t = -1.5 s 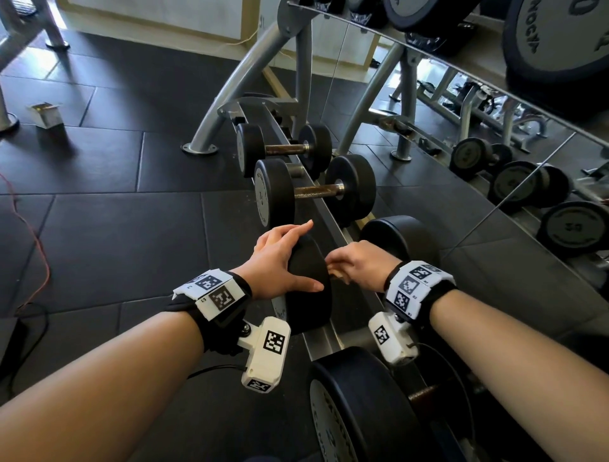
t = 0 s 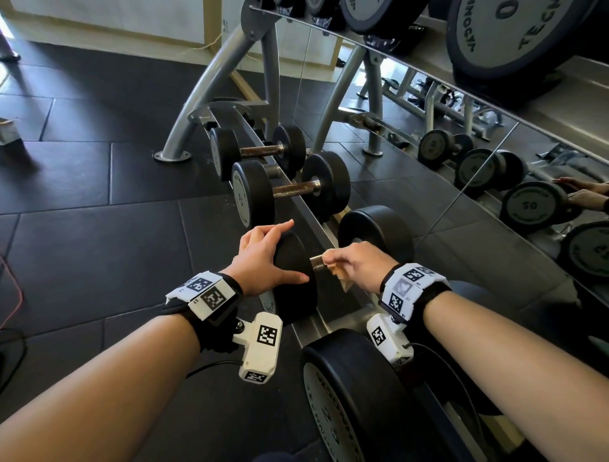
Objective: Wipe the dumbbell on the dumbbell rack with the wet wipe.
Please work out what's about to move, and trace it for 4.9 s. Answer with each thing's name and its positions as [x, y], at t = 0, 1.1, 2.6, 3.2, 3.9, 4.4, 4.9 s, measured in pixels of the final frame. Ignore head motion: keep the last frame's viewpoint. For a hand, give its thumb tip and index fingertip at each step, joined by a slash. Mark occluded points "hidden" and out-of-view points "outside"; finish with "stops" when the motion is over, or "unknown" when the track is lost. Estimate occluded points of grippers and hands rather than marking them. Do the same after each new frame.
orange-stained wet wipe: [344, 280] [359, 263] [322, 279] [325, 230] [288, 165] [286, 178] [278, 180]
left hand: [305, 277]/[289, 218] [307, 271]/[292, 226] [283, 255]/[290, 232] [272, 227]/[283, 222] [253, 163]/[253, 155] [257, 174]/[253, 164] [257, 174]/[254, 163]
right hand: [337, 266]/[322, 265] [368, 245]/[350, 257] [326, 278]/[328, 276] [331, 236]/[327, 228] [297, 172]/[289, 156] [276, 176]/[285, 176] [288, 184]/[276, 172]

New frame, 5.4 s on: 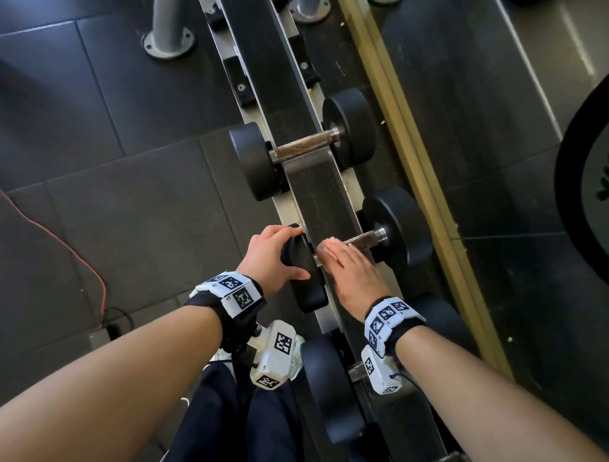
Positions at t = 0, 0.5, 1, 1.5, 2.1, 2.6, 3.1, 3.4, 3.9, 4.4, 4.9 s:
orange-stained wet wipe: [328, 244] [347, 247] [359, 239] [359, 242] [358, 244] [357, 250] [365, 256] [364, 253] [334, 267] [340, 258] [350, 255]
right hand: [341, 275]/[321, 242] [355, 259]/[347, 247] [364, 249]/[357, 249] [365, 246]/[358, 248] [363, 248]/[352, 235] [362, 271]/[359, 241] [368, 251]/[374, 249] [365, 254]/[373, 249] [333, 269]/[339, 262] [335, 265]/[337, 255] [349, 261]/[350, 247]

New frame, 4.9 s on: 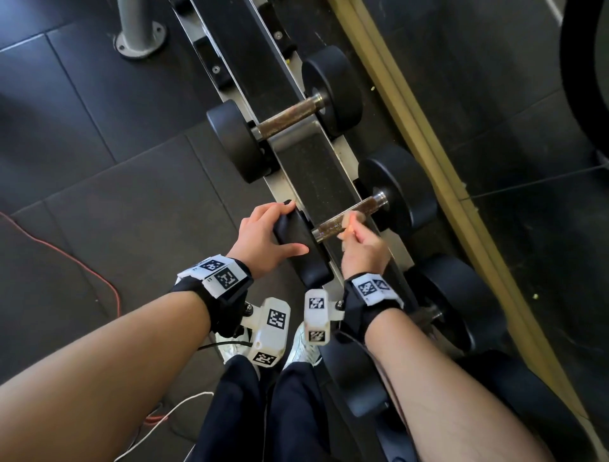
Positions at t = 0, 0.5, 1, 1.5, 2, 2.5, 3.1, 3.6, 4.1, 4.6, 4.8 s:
orange-stained wet wipe: [349, 224] [365, 215] [369, 216] [327, 238] [355, 226] [340, 205] [343, 229] [355, 235] [341, 244] [353, 221] [341, 227]
left hand: [304, 249]/[291, 205] [305, 249]/[292, 204] [304, 249]/[291, 203] [305, 249]/[291, 203] [305, 249]/[289, 204] [334, 211]/[335, 202] [317, 196]/[317, 189] [351, 235]/[340, 226] [336, 223]/[342, 231] [346, 224]/[346, 206] [335, 222]/[343, 219]
right hand: [349, 230]/[349, 216] [366, 223]/[368, 211] [373, 223]/[374, 209] [333, 249]/[328, 235] [352, 241]/[352, 221] [347, 208]/[345, 206] [361, 206]/[361, 201] [372, 213]/[362, 194] [348, 236]/[347, 197] [356, 214]/[347, 210] [354, 227]/[366, 207]

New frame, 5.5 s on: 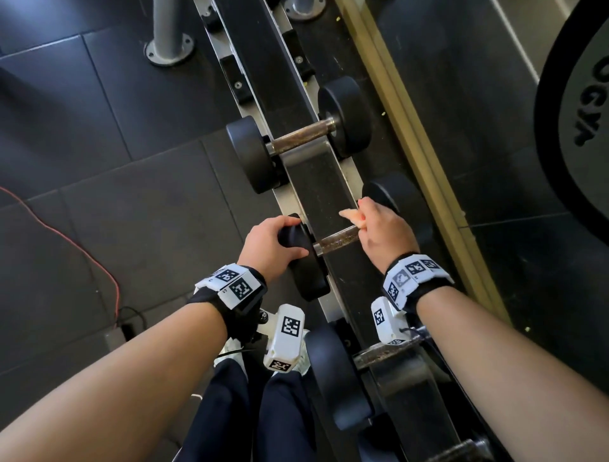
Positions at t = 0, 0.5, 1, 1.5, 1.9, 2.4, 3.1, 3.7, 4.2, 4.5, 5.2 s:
orange-stained wet wipe: [353, 217] [339, 232] [341, 229] [354, 232] [355, 233] [333, 214] [300, 130] [301, 131] [305, 124] [286, 137] [305, 138]
left hand: [304, 252]/[299, 220] [304, 252]/[297, 220] [305, 253]/[297, 221] [303, 251]/[297, 222] [303, 252]/[297, 224] [290, 213]/[294, 198] [270, 143]/[258, 110] [268, 134]/[258, 112] [252, 142]/[255, 113] [251, 142]/[255, 114] [256, 137]/[254, 113]
right hand: [362, 224]/[360, 212] [346, 249]/[332, 224] [352, 254]/[333, 225] [358, 264]/[344, 228] [348, 244]/[337, 234] [332, 202]/[323, 200] [306, 138]/[291, 137] [309, 131]/[296, 125] [307, 128]/[300, 122] [282, 133]/[272, 136] [304, 144]/[311, 133]

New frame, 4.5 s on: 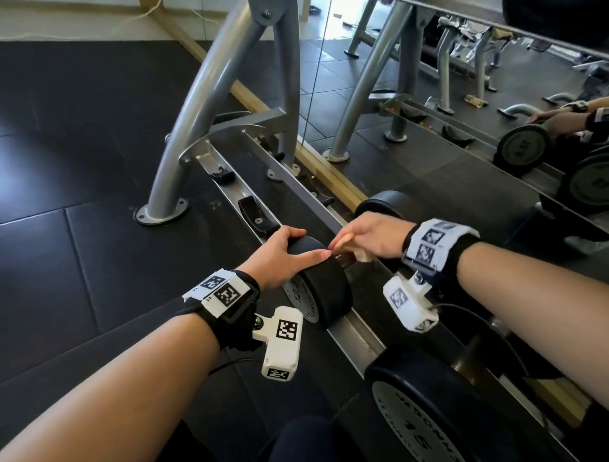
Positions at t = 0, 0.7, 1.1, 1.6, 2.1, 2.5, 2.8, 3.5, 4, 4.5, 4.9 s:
orange-stained wet wipe: [350, 250] [377, 245] [379, 247] [355, 276] [355, 257] [374, 258] [358, 272] [367, 250] [358, 241] stops
right hand: [345, 245]/[331, 251] [381, 250]/[379, 240] [385, 242]/[380, 245] [352, 269]/[341, 263] [350, 261]/[343, 257] [370, 263]/[371, 248] [349, 265]/[346, 261] [374, 238]/[356, 232] [354, 254]/[344, 240] [361, 242]/[347, 245] [362, 242]/[350, 241]

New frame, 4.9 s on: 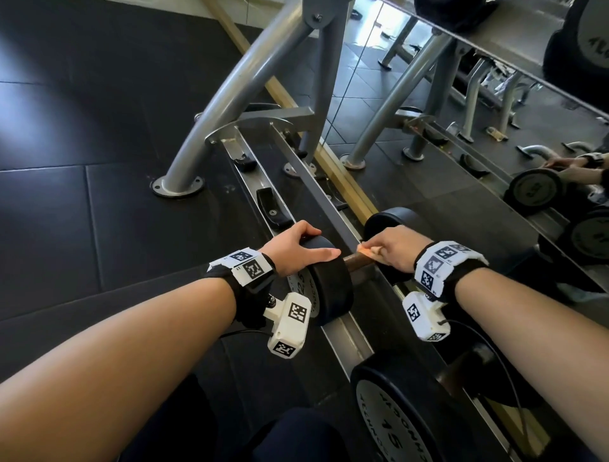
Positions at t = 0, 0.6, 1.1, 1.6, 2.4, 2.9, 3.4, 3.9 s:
orange-stained wet wipe: [370, 251] [361, 264] [380, 258] [376, 258] [368, 258] [375, 255] [365, 261] outside
left hand: [338, 251]/[321, 233] [338, 251]/[321, 233] [338, 250]/[321, 231] [337, 250]/[321, 231] [337, 251]/[321, 231] [337, 251]/[321, 231] [339, 253]/[319, 233] outside/[602, 193]
right hand: [371, 251]/[359, 248] [365, 263]/[347, 263] [378, 245]/[382, 244] [373, 253]/[371, 247] [365, 249]/[362, 249] [378, 247]/[374, 248] [362, 260]/[362, 252] outside

